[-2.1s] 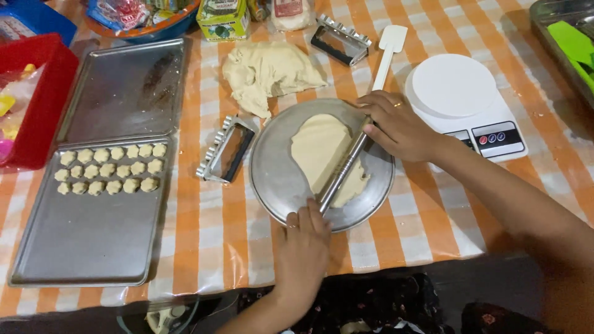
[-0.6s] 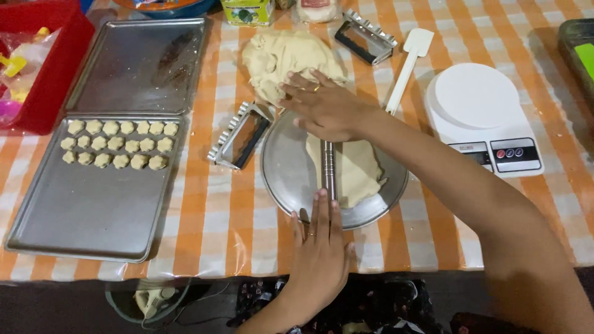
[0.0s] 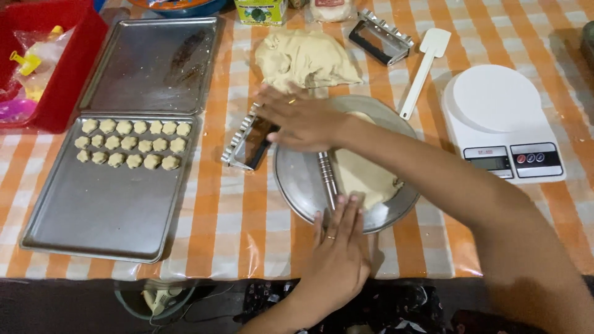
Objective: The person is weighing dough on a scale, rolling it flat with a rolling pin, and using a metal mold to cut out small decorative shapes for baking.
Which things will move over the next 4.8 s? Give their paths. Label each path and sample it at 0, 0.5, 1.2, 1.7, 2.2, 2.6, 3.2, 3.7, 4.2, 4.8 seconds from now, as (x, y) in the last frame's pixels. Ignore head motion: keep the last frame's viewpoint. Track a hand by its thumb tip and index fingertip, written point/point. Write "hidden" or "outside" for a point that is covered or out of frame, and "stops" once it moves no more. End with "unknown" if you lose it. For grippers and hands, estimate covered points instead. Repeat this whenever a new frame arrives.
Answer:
steel rolling pin: (326, 172) (359, 165) (326, 184) (300, 180) (343, 182) (424, 183) (430, 73) (463, 124) (459, 120) (450, 106)
round metal plate: (347, 164) (347, 164) (347, 164) (347, 164) (347, 164) (347, 164) (353, 164) (355, 165) (355, 180) (350, 159)
flattened piece of dough: (362, 165) (363, 160) (362, 165) (362, 160) (362, 160) (362, 160) (362, 160) (370, 161) (372, 171) (361, 147)
left hand: (365, 256)/(360, 210) (403, 242)/(413, 220) (372, 263)/(355, 216) (346, 263)/(341, 267) (346, 285)/(330, 296) (337, 301)/(351, 284) (305, 224)/(319, 170) (359, 241)/(320, 177) (391, 249)/(331, 201) (399, 208)/(344, 182)
right hand: (265, 140)/(249, 108) (350, 120)/(337, 90) (272, 141)/(252, 113) (234, 146)/(219, 117) (340, 133)/(303, 129) (427, 126)/(430, 131) (447, 132)/(463, 138) (444, 158)/(442, 158) (438, 198)/(447, 152) (457, 179)/(469, 156)

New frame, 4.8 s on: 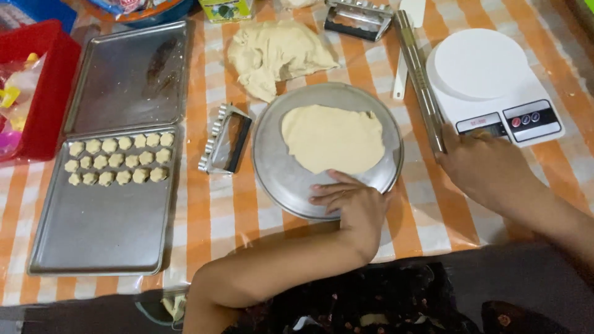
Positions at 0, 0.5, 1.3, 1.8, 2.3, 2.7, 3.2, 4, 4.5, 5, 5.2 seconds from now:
round metal plate: (327, 151) (329, 147) (329, 147) (332, 149) (324, 170) (328, 179) stops
flattened piece of dough: (332, 139) (325, 125) (325, 125) (319, 137) (322, 151) (332, 170) stops
metal cookie mold with black handle: (226, 139) (218, 138) (298, 151) (364, 131) (403, 128) (324, 124) (312, 142) (314, 146) (325, 145) stops
left hand: (389, 192)/(329, 173) (245, 131)/(240, 121) (318, 163)/(292, 155) (307, 180)/(284, 106) (328, 217)/(273, 140) (247, 131)/(249, 115) (246, 123)/(242, 110) (251, 122)/(248, 112) (285, 96)/(288, 54) (305, 96)/(298, 63) (304, 95)/(298, 63)
right hand: (441, 155)/(451, 130) (350, 189)/(345, 140) (339, 141)/(315, 125) (390, 116)/(402, 113) (423, 137)/(417, 109) (329, 126)/(330, 112) (313, 137)/(312, 127) (315, 141)/(312, 132) (324, 73)/(311, 78) (317, 97)/(324, 108) (316, 98)/(324, 108)

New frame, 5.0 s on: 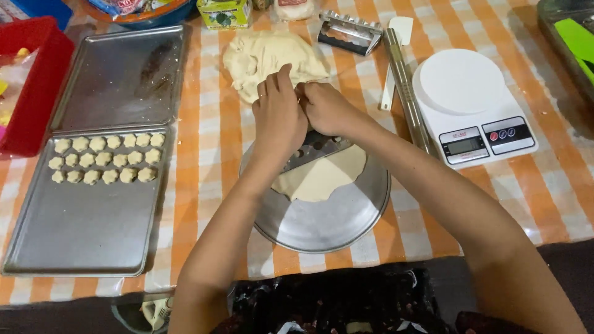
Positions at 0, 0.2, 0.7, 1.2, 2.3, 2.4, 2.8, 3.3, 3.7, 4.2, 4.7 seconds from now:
metal cookie mold with black handle: (314, 148) (313, 146) (313, 146) (312, 146) (309, 153) (308, 154) (296, 163) (300, 168) (313, 153) (322, 154) (323, 157)
left hand: (294, 100)/(289, 67) (293, 98)/(289, 67) (291, 97)/(287, 68) (290, 98)/(287, 73) (294, 104)/(291, 81) (273, 89)/(270, 67) (173, 96)/(175, 82) (273, 112)/(282, 92) (307, 122)/(310, 74) (348, 111)/(348, 93) (346, 111)/(342, 99)
right hand: (306, 101)/(312, 113) (306, 102)/(313, 112) (305, 102)/(315, 110) (305, 100)/(313, 111) (304, 101)/(304, 109) (290, 89)/(299, 103) (254, 120)/(258, 80) (273, 149)/(267, 109) (347, 84)/(331, 61) (364, 156)/(347, 133) (360, 168)/(359, 143)

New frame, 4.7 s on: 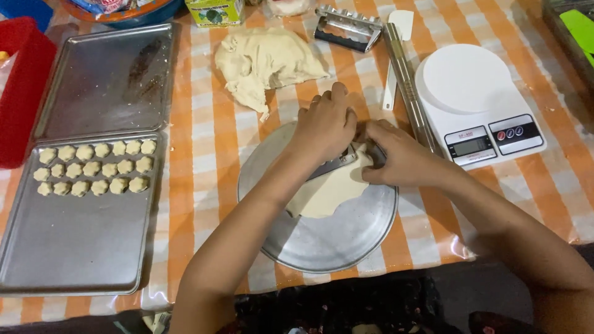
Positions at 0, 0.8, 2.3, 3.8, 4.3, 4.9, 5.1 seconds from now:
metal cookie mold with black handle: (325, 162) (326, 163) (331, 161) (326, 162) (320, 160) (307, 163) (306, 163)
left hand: (348, 114)/(344, 102) (346, 113)/(340, 98) (349, 111)/(340, 96) (347, 109)/(342, 83) (323, 86)/(328, 63) (342, 101)/(345, 96) (342, 100)/(344, 94)
right hand: (365, 174)/(363, 148) (374, 180)/(375, 176) (381, 167)/(371, 148) (358, 137)/(359, 140) (336, 134)/(345, 127) (322, 124)/(323, 116) (317, 123)/(317, 116)

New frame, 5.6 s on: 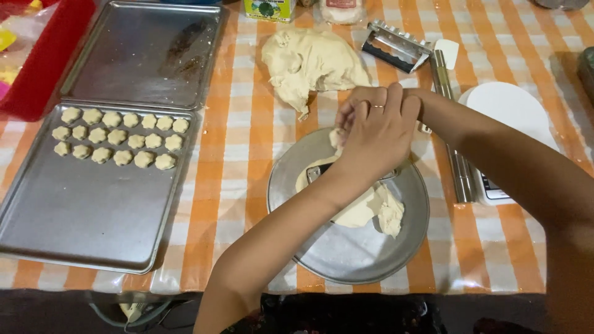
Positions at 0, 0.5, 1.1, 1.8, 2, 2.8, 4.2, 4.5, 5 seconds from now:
flattened piece of dough: (367, 204) (367, 205) (365, 206) (371, 205) (371, 206) (364, 202) (375, 204) (381, 205) (389, 202)
metal cookie mold with black handle: (349, 172) (340, 172) (338, 174) (335, 171) (333, 171) (371, 169) (354, 175) (354, 175) (357, 172)
left hand: (407, 121)/(404, 111) (408, 137)/(401, 142) (410, 141)/(406, 146) (384, 138)/(390, 135) (389, 132)/(395, 122) (386, 96)/(369, 71) (364, 230)/(355, 213) (339, 203)/(339, 196) (361, 207)/(362, 209)
right hand: (333, 136)/(333, 132) (328, 150)/(333, 139) (291, 153)/(289, 134) (298, 165)/(302, 155) (265, 186)/(257, 172) (393, 97)/(372, 81) (352, 143)/(338, 140) (354, 143)/(339, 140) (354, 143)/(344, 147)

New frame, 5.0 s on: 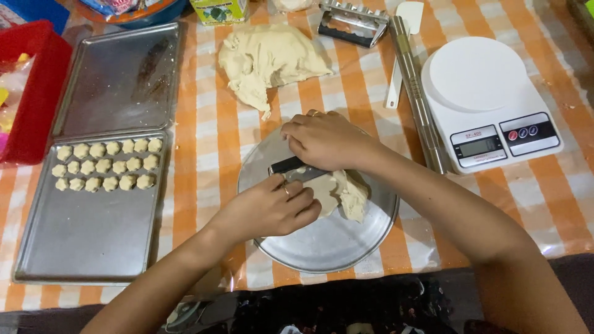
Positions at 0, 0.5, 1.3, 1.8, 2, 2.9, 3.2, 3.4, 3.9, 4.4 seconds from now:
flattened piece of dough: (334, 193) (336, 198) (310, 204) (310, 199) (313, 198) (375, 168) (394, 43) (381, 28) (496, 26) (466, 67)
metal cookie mold with black handle: (304, 166) (300, 166) (315, 155) (318, 155) (317, 154) (324, 159) stops
left hand: (308, 202)/(309, 204) (310, 203)/(333, 192) (309, 134)/(306, 129) (307, 136)/(309, 133) (306, 138)/(309, 133) (316, 142)/(313, 140) stops
right hand: (292, 139)/(291, 142) (289, 139)/(292, 144) (306, 171)/(340, 186) (313, 206)/(338, 185) (325, 201)/(343, 185) (383, 185)/(385, 154) (394, 56)/(406, 18) (386, 34)/(393, 5) outside (468, 76)/(488, 55)

